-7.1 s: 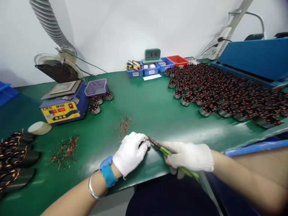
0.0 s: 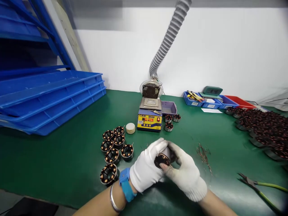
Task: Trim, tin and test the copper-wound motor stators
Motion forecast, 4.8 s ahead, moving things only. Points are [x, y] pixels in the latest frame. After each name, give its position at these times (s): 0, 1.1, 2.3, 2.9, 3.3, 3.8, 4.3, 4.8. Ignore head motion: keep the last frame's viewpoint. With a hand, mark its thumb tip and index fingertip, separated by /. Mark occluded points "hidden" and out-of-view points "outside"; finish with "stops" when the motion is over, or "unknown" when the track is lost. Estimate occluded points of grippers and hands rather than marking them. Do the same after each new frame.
large copper-wound stator: [164, 158] [170, 149] [153, 88] [150, 91] [149, 90] [148, 96] [142, 145] [158, 97]
right hand: [163, 163]/[166, 142] [168, 155]/[172, 140] [152, 91]/[155, 88] [148, 95]/[152, 90] [148, 95]/[152, 90] [145, 95]/[150, 93] [145, 137]/[149, 145] [156, 101]/[159, 99]

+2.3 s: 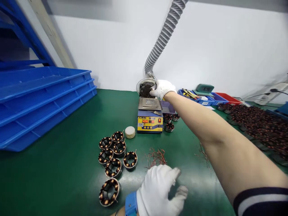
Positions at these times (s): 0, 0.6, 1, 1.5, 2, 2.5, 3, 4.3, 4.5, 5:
large copper-wound stator: [153, 88] [149, 91] [148, 91] [150, 97] [151, 153] [160, 98] [153, 95] [152, 93] [152, 92] [181, 140]
large copper-wound stator: [130, 160] [130, 160] [130, 160] [130, 160] [130, 160] [130, 160] [130, 160] hidden hidden [137, 155]
left hand: [179, 188]/[180, 173] [185, 193]/[180, 181] [183, 192]/[180, 179] [163, 163]/[153, 144] [158, 157]/[148, 141] [167, 169]/[160, 147] [161, 169]/[153, 147] [147, 160]/[137, 160] [145, 159]/[136, 160] [142, 156]/[137, 161]
right hand: [152, 91]/[155, 88] [148, 96]/[151, 90] [148, 96]/[151, 90] [148, 97]/[152, 93] [152, 144]/[156, 152] [158, 102]/[160, 100] [151, 98]/[155, 97] [148, 98]/[153, 94] [150, 96]/[154, 92] [181, 136]/[180, 138]

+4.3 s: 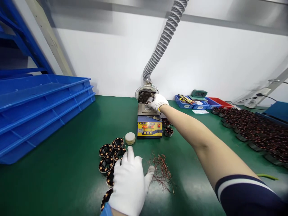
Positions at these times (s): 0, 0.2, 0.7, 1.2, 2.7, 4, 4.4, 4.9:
large copper-wound stator: [151, 100] [151, 98] [180, 145] [181, 149] stops
large copper-wound stator: hidden hidden [139, 161] [164, 172] [174, 163] [151, 99] [152, 97] [149, 117]
left hand: [148, 166]/[139, 166] [146, 165]/[137, 166] [143, 163]/[139, 168] [168, 175]/[167, 173] [167, 167]/[161, 175] [174, 179]/[169, 160] [174, 178]/[168, 160] [156, 158]/[142, 141]
right hand: [148, 104]/[152, 100] [149, 102]/[152, 99] [180, 140]/[180, 142] [173, 175]/[167, 160] [176, 172]/[176, 149] [151, 103]/[152, 98] [151, 102]/[153, 96] [148, 117]/[151, 108]

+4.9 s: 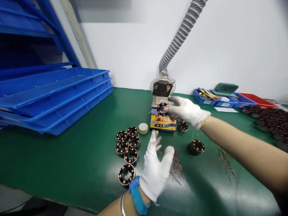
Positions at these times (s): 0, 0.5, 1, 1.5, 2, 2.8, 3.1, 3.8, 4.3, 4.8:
large copper-wound stator: [163, 109] [162, 150] [174, 93] [168, 93] [168, 93] [172, 90] [169, 93] [179, 88] [230, 158] [209, 160]
left hand: [169, 150]/[156, 131] [175, 155]/[166, 139] [181, 167]/[165, 141] [181, 169]/[168, 142] [182, 169]/[166, 142] [183, 166]/[167, 141] [180, 164]/[165, 140] [181, 164]/[166, 140] [182, 163]/[167, 138] [178, 159]/[165, 137]
right hand: [163, 109]/[166, 100] [160, 145]/[162, 150] [171, 97]/[172, 92] [166, 97]/[169, 91] [166, 97]/[169, 91] [170, 94]/[173, 86] [166, 97]/[169, 91] [173, 91]/[175, 87] [227, 156]/[215, 149] [211, 132]/[207, 125]

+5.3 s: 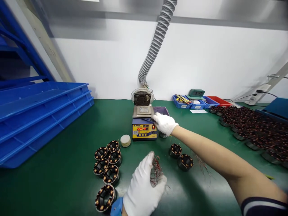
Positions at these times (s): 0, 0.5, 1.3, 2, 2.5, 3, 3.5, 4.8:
thin metal solder scraper: [150, 120] [153, 104] [149, 107] [149, 107] stops
left hand: [158, 176]/[151, 153] [157, 177]/[151, 154] [159, 181]/[153, 155] [159, 185]/[154, 156] [159, 185]/[154, 157] [159, 185]/[154, 157] [159, 187]/[155, 159] [163, 191]/[155, 161]
right hand: [155, 122]/[152, 119] [156, 104]/[155, 103] [153, 108]/[152, 106] [152, 107]/[151, 106] [153, 110]/[151, 107] [152, 108]/[151, 106] [154, 110]/[152, 108] [152, 112]/[150, 111]

